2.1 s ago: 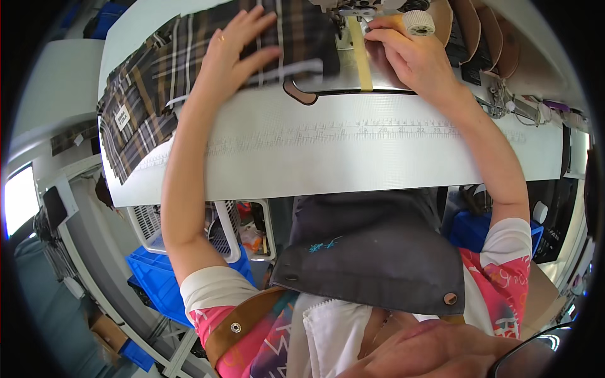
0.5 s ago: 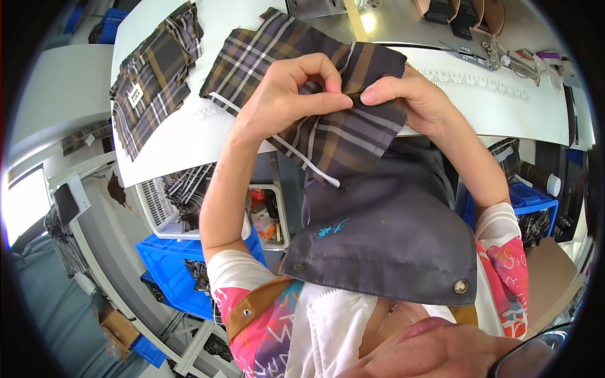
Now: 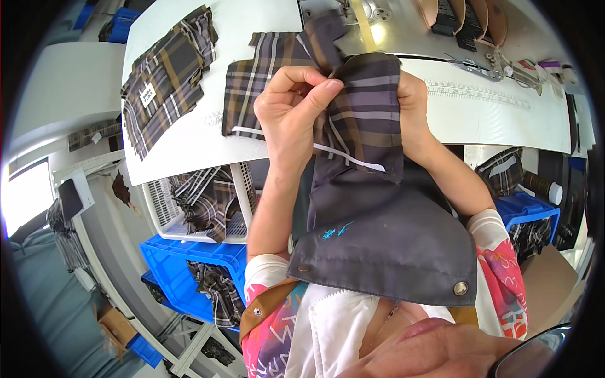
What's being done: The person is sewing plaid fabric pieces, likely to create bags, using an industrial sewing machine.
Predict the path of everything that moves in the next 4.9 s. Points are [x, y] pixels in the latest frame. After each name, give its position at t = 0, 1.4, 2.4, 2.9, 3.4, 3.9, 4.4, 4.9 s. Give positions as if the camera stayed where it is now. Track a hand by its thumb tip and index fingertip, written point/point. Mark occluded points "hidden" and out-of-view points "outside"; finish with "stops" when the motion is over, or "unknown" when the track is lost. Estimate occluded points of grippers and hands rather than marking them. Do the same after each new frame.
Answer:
sewn plaid bag lining: [326, 109] [349, 122] [363, 133] [372, 135] [369, 135] [141, 134] [296, 65] [295, 63]
left hand: [335, 83]/[321, 83] [316, 88]/[314, 83] [338, 96]/[335, 87] [347, 94]/[342, 86] [345, 96]/[340, 88] [126, 72]/[124, 74] [336, 26]/[332, 21] [336, 20]/[329, 15]
right hand: [354, 97]/[346, 80] [385, 75]/[389, 76] [412, 87]/[408, 84] [419, 86]/[414, 83] [417, 87]/[412, 84] [212, 136]/[189, 126] [368, 73]/[356, 60] [366, 76]/[358, 64]

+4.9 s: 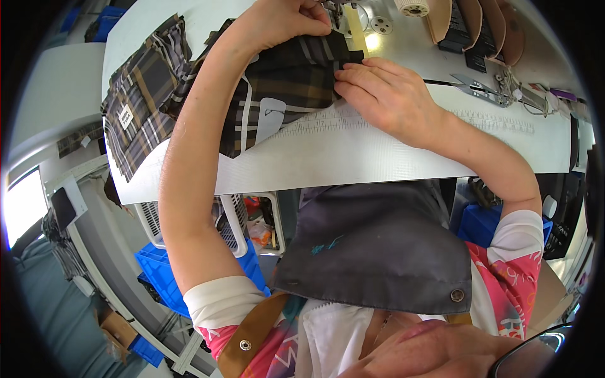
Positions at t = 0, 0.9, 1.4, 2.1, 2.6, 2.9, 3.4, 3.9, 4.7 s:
sewn plaid bag lining: [279, 83] [284, 68] [255, 51] [222, 30] [265, 24] [230, 39] [253, 175] [274, 184] [291, 167]
left hand: [327, 30]/[319, 22] [326, 17]/outside [330, 81]/[336, 62] [322, 29]/[331, 17] [250, 8]/[250, 1] [207, 96]/[206, 83] [237, 182]/[209, 151] [203, 165]/[201, 146] [233, 165]/[236, 146]
right hand: [359, 99]/[350, 86] [360, 78]/[348, 66] [358, 90]/[349, 68] [367, 39]/[360, 22] [379, 53]/[369, 32] outside [279, 136]/[249, 148] [368, 175]/[366, 185] [278, 90]/[305, 95]

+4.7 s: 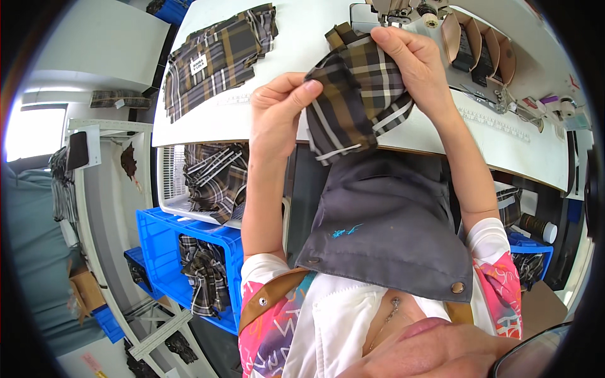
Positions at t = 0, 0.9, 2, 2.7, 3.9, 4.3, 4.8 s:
sewn plaid bag lining: [354, 94] [375, 104] [323, 100] [330, 83] [335, 69] [323, 48] [309, 27]
left hand: [315, 84]/[318, 76] [340, 65]/[335, 59] [249, 74]/[250, 61] [372, 46]/[368, 46] [375, 25]/[373, 13] [372, 75]/[379, 68] [366, 46]/[377, 42]
right hand: [365, 39]/[373, 53] [413, 61]/[406, 49] [322, 46]/[327, 44] [391, 93]/[389, 88] [398, 75]/[392, 65] [402, 83]/[393, 68] [398, 61]/[396, 46]

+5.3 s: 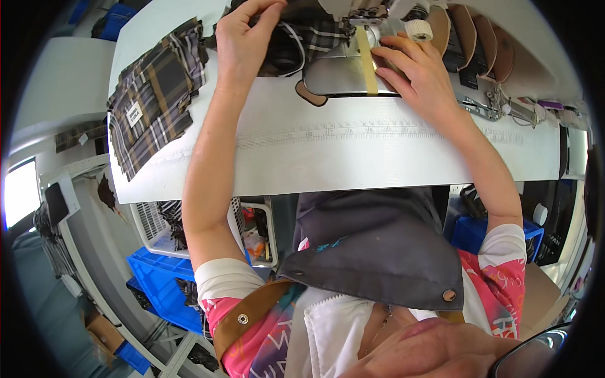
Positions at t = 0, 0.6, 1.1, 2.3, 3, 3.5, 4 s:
sewn plaid bag lining: [288, 38] [223, 154] [206, 185] [206, 308] stops
plaid panel with white strip: hidden hidden hidden [213, 212] [212, 211] [180, 261] [212, 156]
plaid panel with white brand label: [153, 99] [153, 99] [153, 99] [153, 99] [165, 87] [167, 108] [177, 92]
left hand: [279, 9]/[280, 2] [203, 181]/[210, 167] [170, 180]/[163, 159] [209, 210]/[202, 209] [232, 224]/[230, 221] [165, 240]/[171, 233] [165, 147]/[164, 143]
right hand: [384, 69]/[381, 50] [289, 120]/[283, 109] [297, 52]/[301, 58] [232, 109]/[223, 96] [174, 44]/[176, 36] [166, 37]/[175, 32] [180, 75]/[171, 59]

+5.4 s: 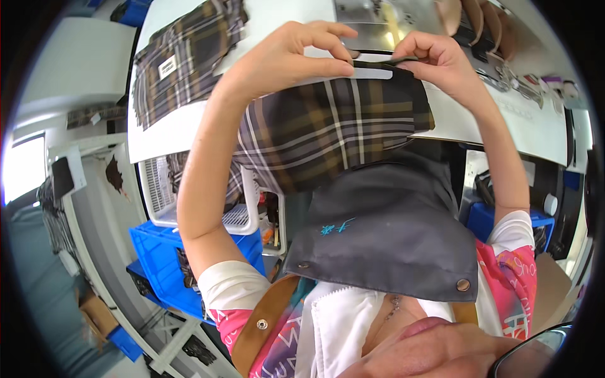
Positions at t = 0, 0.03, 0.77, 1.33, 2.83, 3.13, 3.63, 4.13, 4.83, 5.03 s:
plaid panel with white strip: [326, 128] [337, 123] [423, 134] [435, 142] [426, 132] [416, 135] [419, 147] [404, 131] [427, 137] [428, 135]
plaid panel with white brand label: [397, 61] [398, 59] [422, 100] [421, 89] [432, 87] [424, 87] [409, 89] [394, 91] [422, 95] [424, 94]
left hand: [343, 71]/[342, 65] [359, 72]/[357, 68] [405, 114]/[402, 104] [416, 111]/[409, 106] [416, 111]/[413, 93] [409, 102]/[410, 103] [405, 112]/[404, 106] [382, 93]/[387, 91] [408, 97]/[409, 94] [408, 100]/[410, 94]
right hand: [402, 65]/[395, 61] [407, 65]/[399, 58] [417, 86]/[417, 85] [420, 96]/[413, 93] [429, 99]/[431, 91] [430, 106]/[429, 98] [435, 98]/[434, 94] [417, 96]/[416, 88] [433, 109]/[435, 107] [430, 104]/[433, 101]

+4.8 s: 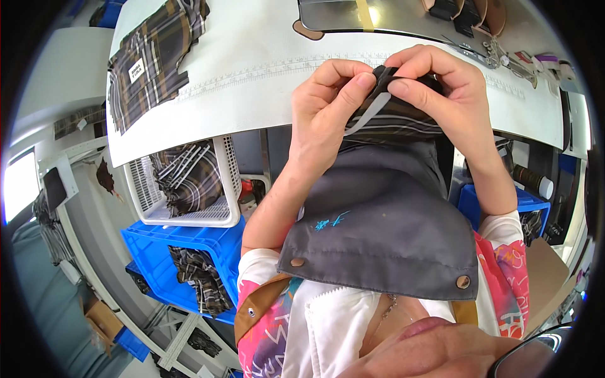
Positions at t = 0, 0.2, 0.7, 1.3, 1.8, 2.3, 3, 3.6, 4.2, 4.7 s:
plaid panel with white strip: [392, 118] [393, 116] [389, 117] [390, 117] [394, 114] [383, 119] [261, 71] [282, 60] [288, 55] [285, 52]
plaid panel with white brand label: [381, 72] [383, 71] hidden hidden hidden hidden [218, 15] [225, 7] [225, 4] [221, 4]
left hand: [366, 76]/[370, 73] [366, 79]/[370, 72] [379, 87]/[372, 72] [375, 83]/[373, 71] [373, 83]/[372, 73] [355, 81]/[354, 72] [322, 12]/[320, 13] outside outside outside
right hand: [396, 86]/[399, 84] [391, 81]/[396, 78] [393, 82]/[396, 77] [392, 81]/[398, 77] [398, 77]/[390, 65] [375, 77]/[384, 78] [334, 15]/[340, 22] outside/[361, 6] outside/[369, 1] [373, 7]/outside

